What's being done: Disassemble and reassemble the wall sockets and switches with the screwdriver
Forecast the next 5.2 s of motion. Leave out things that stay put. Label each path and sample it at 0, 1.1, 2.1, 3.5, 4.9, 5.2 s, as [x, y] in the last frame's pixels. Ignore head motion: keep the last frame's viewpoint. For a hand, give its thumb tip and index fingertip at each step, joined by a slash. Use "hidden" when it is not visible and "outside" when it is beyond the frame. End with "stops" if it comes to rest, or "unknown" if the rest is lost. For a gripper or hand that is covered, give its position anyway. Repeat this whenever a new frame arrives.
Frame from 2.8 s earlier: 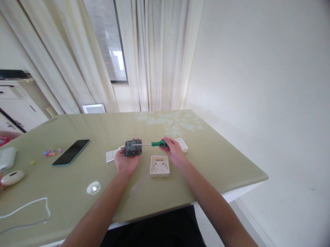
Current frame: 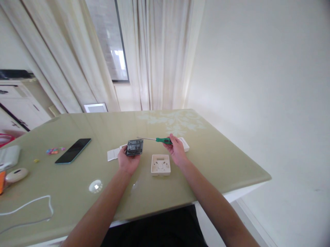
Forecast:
green-handled screwdriver: [157, 140] [157, 140] [156, 141] [160, 138] [161, 139] [164, 137]
dark grey switch module: [135, 148] [134, 147] [132, 147] hidden [114, 157] [114, 157]
right hand: [169, 133]/[169, 138] [168, 133]/[169, 139] [169, 133]/[169, 139] [172, 132]/[172, 138] [175, 131]/[173, 138] [177, 130]/[175, 137]

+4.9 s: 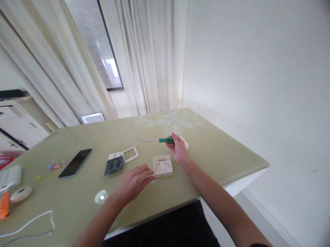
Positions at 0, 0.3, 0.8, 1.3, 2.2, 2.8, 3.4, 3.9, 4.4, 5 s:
green-handled screwdriver: [160, 141] [163, 138] [162, 140] [162, 140] [164, 138] [169, 135] [187, 128] [187, 128] [184, 131] [190, 144]
white open mounting box: [162, 165] [158, 166] [134, 161] [130, 161] stops
white socket cover frame: [185, 143] [185, 143] [185, 143] [185, 143] [185, 143] [185, 143] [182, 146] [163, 142] [159, 143] [155, 144]
white and grey wall socket: [186, 145] [186, 145] [186, 145] [186, 145] [186, 145] [186, 145] [180, 149] [171, 160] [171, 160] [173, 164]
left hand: [153, 178]/[152, 175] [154, 174]/[152, 177] [131, 168]/[128, 173] [129, 165]/[126, 168] [132, 140]/[129, 139] [132, 137]/[130, 137] [179, 152]/[176, 144] [163, 150]/[159, 139] unknown
right hand: [172, 132]/[171, 138] [174, 130]/[173, 137] [174, 130]/[172, 137] [174, 131]/[172, 137] [177, 129]/[174, 135] [183, 127]/[180, 133] [193, 126]/[198, 131] [195, 127]/[195, 131] [193, 125]/[195, 132] [192, 125]/[193, 130]

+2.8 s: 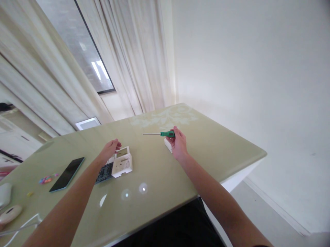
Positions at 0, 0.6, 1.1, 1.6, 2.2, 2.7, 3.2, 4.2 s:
green-handled screwdriver: [161, 134] [180, 124] [180, 124] [178, 128] [183, 141] [172, 141] [159, 150] [160, 153]
white socket cover frame: [168, 143] [173, 146] [155, 143] [152, 143] stops
white and grey wall socket: [169, 145] [173, 148] [166, 159] [166, 159] [168, 164] [168, 163] [164, 167] [162, 169]
left hand: [125, 141]/[123, 141] [175, 150]/[171, 142] [158, 150]/[153, 138] unknown
right hand: [174, 125]/[172, 131] [185, 122]/[192, 126] [188, 122]/[189, 126] [186, 121]/[188, 127] [182, 122]/[185, 126] [164, 131]/[168, 133] [154, 140]/[157, 148] [150, 145]/[165, 148]

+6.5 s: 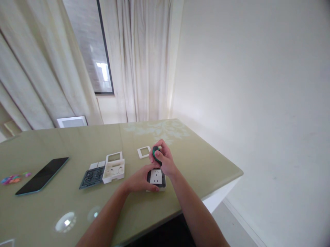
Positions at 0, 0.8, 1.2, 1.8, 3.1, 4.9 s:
green-handled screwdriver: [157, 156] [165, 154] [165, 154] [164, 154] [163, 153] [159, 151]
right hand: [155, 151]/[155, 149] [168, 150]/[160, 148] [168, 151]/[159, 150] [169, 149]/[158, 151] [166, 149]/[158, 150] [158, 149]/[154, 150]

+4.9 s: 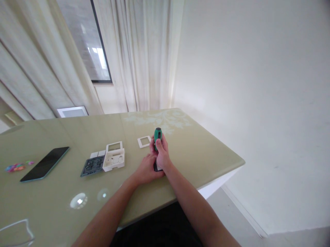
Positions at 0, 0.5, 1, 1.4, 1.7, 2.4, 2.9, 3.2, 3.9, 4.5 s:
white and grey wall socket: hidden hidden hidden [156, 167] [156, 166] [157, 165] [158, 165] [158, 165] [158, 163] [160, 162]
right hand: [156, 139]/[153, 140] [160, 137]/[155, 142] [160, 139]/[154, 146] [161, 142]/[152, 147] [164, 139]/[153, 146] [167, 139]/[156, 148] [167, 139]/[159, 149] [168, 138]/[160, 149] [167, 141]/[159, 152] [157, 135]/[162, 132]

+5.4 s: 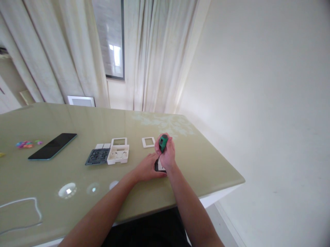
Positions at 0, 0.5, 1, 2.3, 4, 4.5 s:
right hand: [170, 136]/[160, 141] [166, 139]/[160, 143] [165, 143]/[159, 144] [165, 141]/[160, 141] [167, 142]/[157, 143] [162, 143]/[157, 142]

